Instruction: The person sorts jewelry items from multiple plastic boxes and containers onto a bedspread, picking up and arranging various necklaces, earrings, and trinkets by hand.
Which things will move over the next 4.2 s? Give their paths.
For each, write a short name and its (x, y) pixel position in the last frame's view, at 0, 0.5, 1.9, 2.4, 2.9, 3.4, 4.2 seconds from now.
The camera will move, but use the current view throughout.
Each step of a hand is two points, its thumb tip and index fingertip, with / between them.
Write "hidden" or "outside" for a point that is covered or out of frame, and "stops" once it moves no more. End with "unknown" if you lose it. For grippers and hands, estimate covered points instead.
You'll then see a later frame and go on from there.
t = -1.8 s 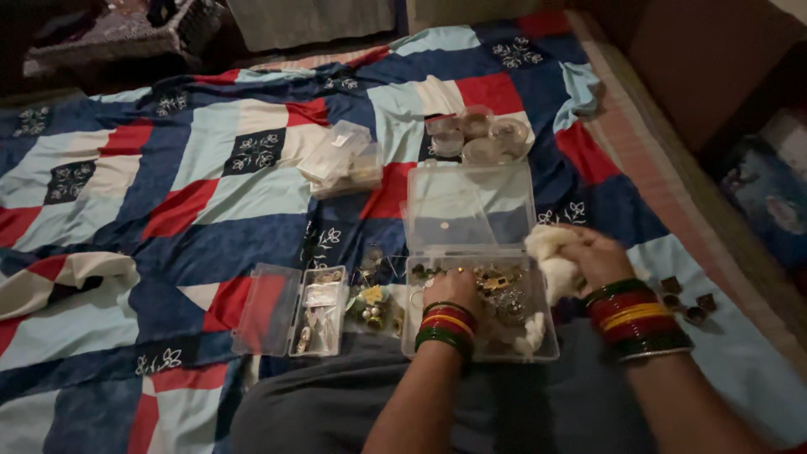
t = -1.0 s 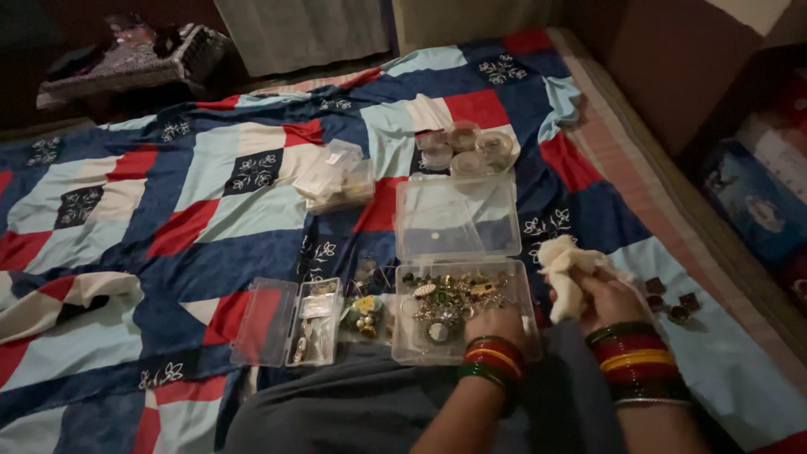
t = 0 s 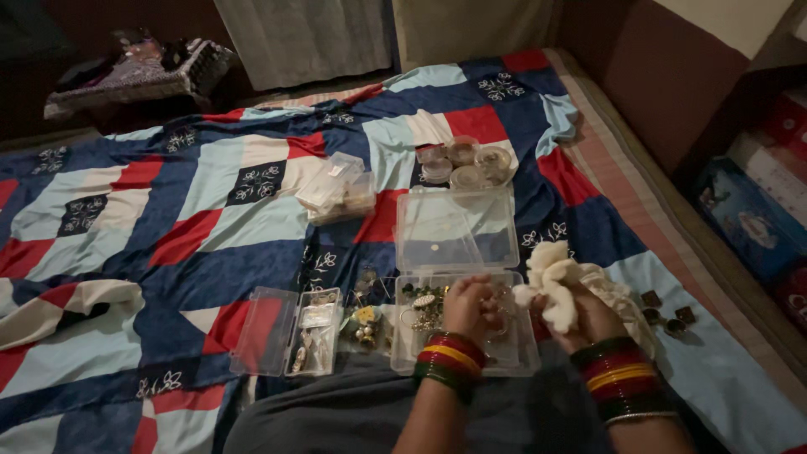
large white cotton wad: (552, 277) (568, 275) (684, 326) stops
large silver mirror earring: hidden hidden hidden (501, 292) (523, 269) (548, 255) (551, 252)
left hand: (493, 286)/(491, 276) (546, 285)/(541, 282) (466, 309)/(469, 304) (508, 316)/(507, 296) (517, 280)/(525, 258) (555, 267)/(564, 269) (559, 263)/(545, 244)
right hand: (565, 276)/(543, 274) (581, 277)/(575, 264) (498, 324)/(501, 303) (524, 291)/(521, 286) (535, 285)/(521, 256) (577, 244)/(564, 239) (582, 245)/(576, 244)

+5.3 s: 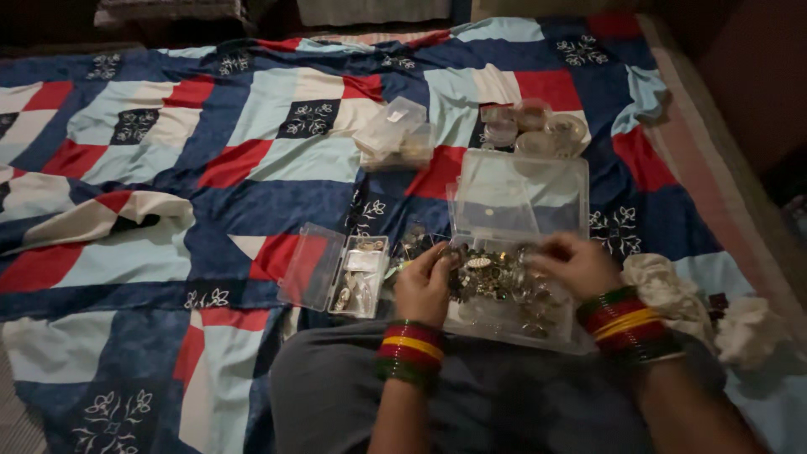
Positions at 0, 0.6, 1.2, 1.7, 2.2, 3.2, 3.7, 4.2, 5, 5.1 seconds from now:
large silver mirror earring: (454, 264) (458, 276) (417, 273) (417, 272) (423, 272) (619, 254) (637, 267) (645, 272) (639, 276) (646, 274)
large silver mirror earring: (535, 267) (594, 265) (560, 276) (564, 273) (604, 263) (651, 252) (676, 266) (671, 288) (671, 286) (677, 282)
left hand: (446, 260)/(446, 244) (435, 262)/(439, 256) (394, 269)/(399, 260) (390, 268)/(396, 258) (403, 264)/(409, 255) (606, 235)/(614, 231) (633, 244)/(638, 244) (640, 259)/(646, 257) (632, 266)/(630, 256) (644, 270)/(648, 260)
right hand: (529, 265)/(535, 255) (608, 254)/(613, 251) (566, 264)/(563, 256) (581, 268)/(577, 261) (617, 263)/(614, 250) (665, 253)/(657, 245) (692, 270)/(682, 263) (681, 293)/(673, 287) (684, 293)/(682, 288) (687, 289)/(686, 287)

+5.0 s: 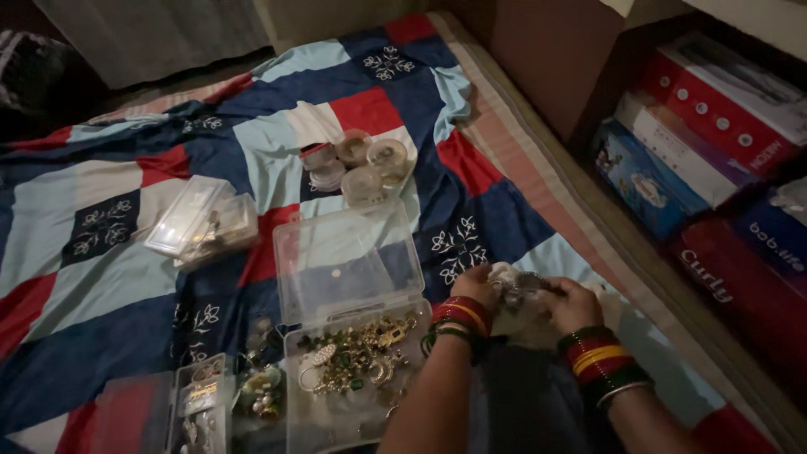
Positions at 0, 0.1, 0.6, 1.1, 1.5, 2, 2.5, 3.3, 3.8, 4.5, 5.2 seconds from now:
small gold earrings: hidden hidden hidden hidden hidden hidden (383, 370) (382, 375) (349, 384) (327, 394) (373, 377)
left hand: (493, 281)/(490, 268) (503, 284)/(504, 269) (526, 324)/(527, 294) (539, 325)/(528, 296) (386, 283)/(393, 265) (317, 379)/(326, 360) (332, 376)/(344, 355) (364, 384)/(375, 365) (325, 382)/(335, 370) (321, 391)/(332, 379) (353, 365)/(372, 357)
right hand: (543, 293)/(542, 286) (545, 288)/(545, 283) (542, 272)/(542, 270) (539, 267)/(541, 267) (454, 274)/(459, 269) (400, 359)/(392, 355) (388, 391)/(387, 369) (397, 369)/(395, 362) (398, 371)/(396, 364) (429, 358)/(426, 349) (401, 368)/(389, 360)

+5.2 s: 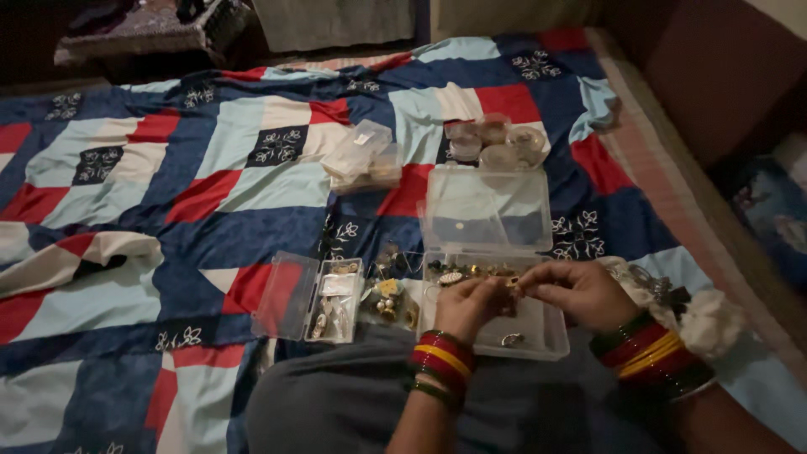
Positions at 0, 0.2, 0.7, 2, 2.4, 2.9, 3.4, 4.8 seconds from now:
small gold earrings: (511, 290) (544, 292) (668, 297) (710, 372) stops
round gold earring with green drop: hidden hidden hidden hidden hidden hidden (495, 296) (524, 326)
left hand: (492, 280)/(503, 282) (526, 278)/(537, 283) (655, 297)/(659, 297) (704, 335)/(713, 320) (627, 284)/(632, 271) (442, 284)/(449, 275) (455, 297)/(461, 293) (519, 288)/(534, 303)
right hand: (537, 289)/(525, 282) (560, 284)/(548, 278) (676, 282)/(661, 275) (714, 366)/(705, 357) (664, 290)/(657, 277) (506, 296)/(497, 287) (491, 306)/(499, 296) (540, 300)/(522, 295)

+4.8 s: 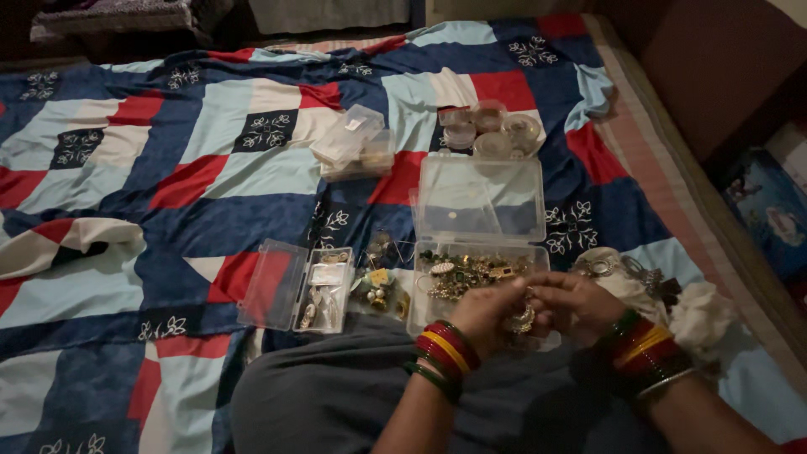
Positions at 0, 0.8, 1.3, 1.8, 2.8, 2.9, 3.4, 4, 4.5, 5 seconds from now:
round gold earring with green drop: (522, 317) (564, 258) (564, 268) (558, 268) (548, 276) (546, 277) (548, 284) (539, 310) (516, 320) (528, 326)
round gold earring with green drop: (451, 289) (451, 289) (460, 283) (469, 277) (510, 259) (511, 261) (512, 266) (513, 290) (513, 303) (518, 312)
left hand: (519, 279)/(533, 294) (492, 267)/(521, 286) (475, 275)/(482, 287) (470, 280)/(474, 276) (484, 254)/(484, 253) (482, 253)/(483, 255) (501, 271)/(486, 251) (498, 294)/(508, 277) (501, 306)/(512, 298) (515, 282)/(524, 291)
right hand: (540, 291)/(521, 285) (594, 243)/(576, 247) (593, 257)/(581, 257) (586, 260)/(573, 259) (580, 275)/(569, 269) (576, 272)/(563, 266) (575, 273)/(550, 270) (552, 297)/(534, 298) (536, 306)/(529, 298) (544, 299)/(531, 297)

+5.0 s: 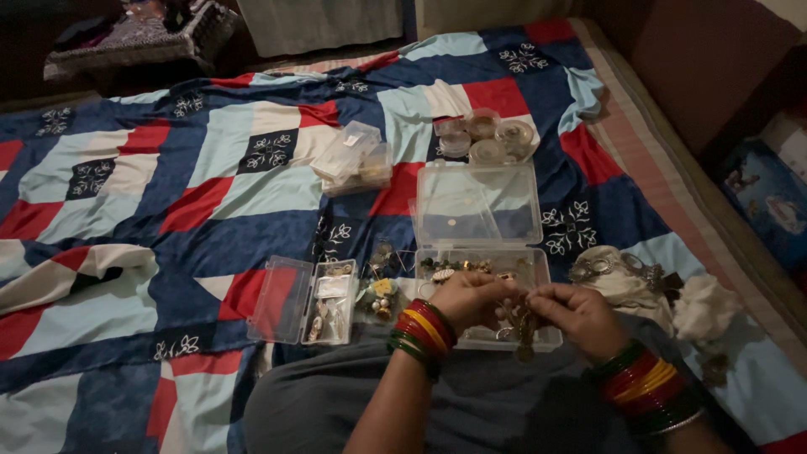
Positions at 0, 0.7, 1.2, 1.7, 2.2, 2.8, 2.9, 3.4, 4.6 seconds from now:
round gold earring with green drop: (525, 328) (560, 298) (670, 305) (767, 382) (764, 380) stops
round gold earring with green drop: (509, 313) (519, 290) (640, 306) (727, 372) hidden hidden hidden (723, 361) (723, 361)
rectangular gold earring with dark stone: (502, 276) (502, 276) (502, 276) (502, 276) (502, 276) (502, 276) (502, 276) (502, 276) (514, 313)
left hand: (508, 285)/(518, 294) (516, 265)/(521, 273) (628, 304)/(642, 277) (735, 346)/(715, 352) (717, 346)/(709, 348) (664, 268)/(666, 263) (581, 255)/(587, 250) (452, 283)/(458, 273) (483, 308)/(518, 310)
right hand: (539, 301)/(527, 300) (571, 280)/(554, 285) (683, 287)/(654, 276) (784, 365)/(760, 357) (735, 363)/(729, 365) (673, 264)/(664, 258) (603, 246)/(594, 240) (516, 284)/(506, 277) (524, 295)/(508, 304)

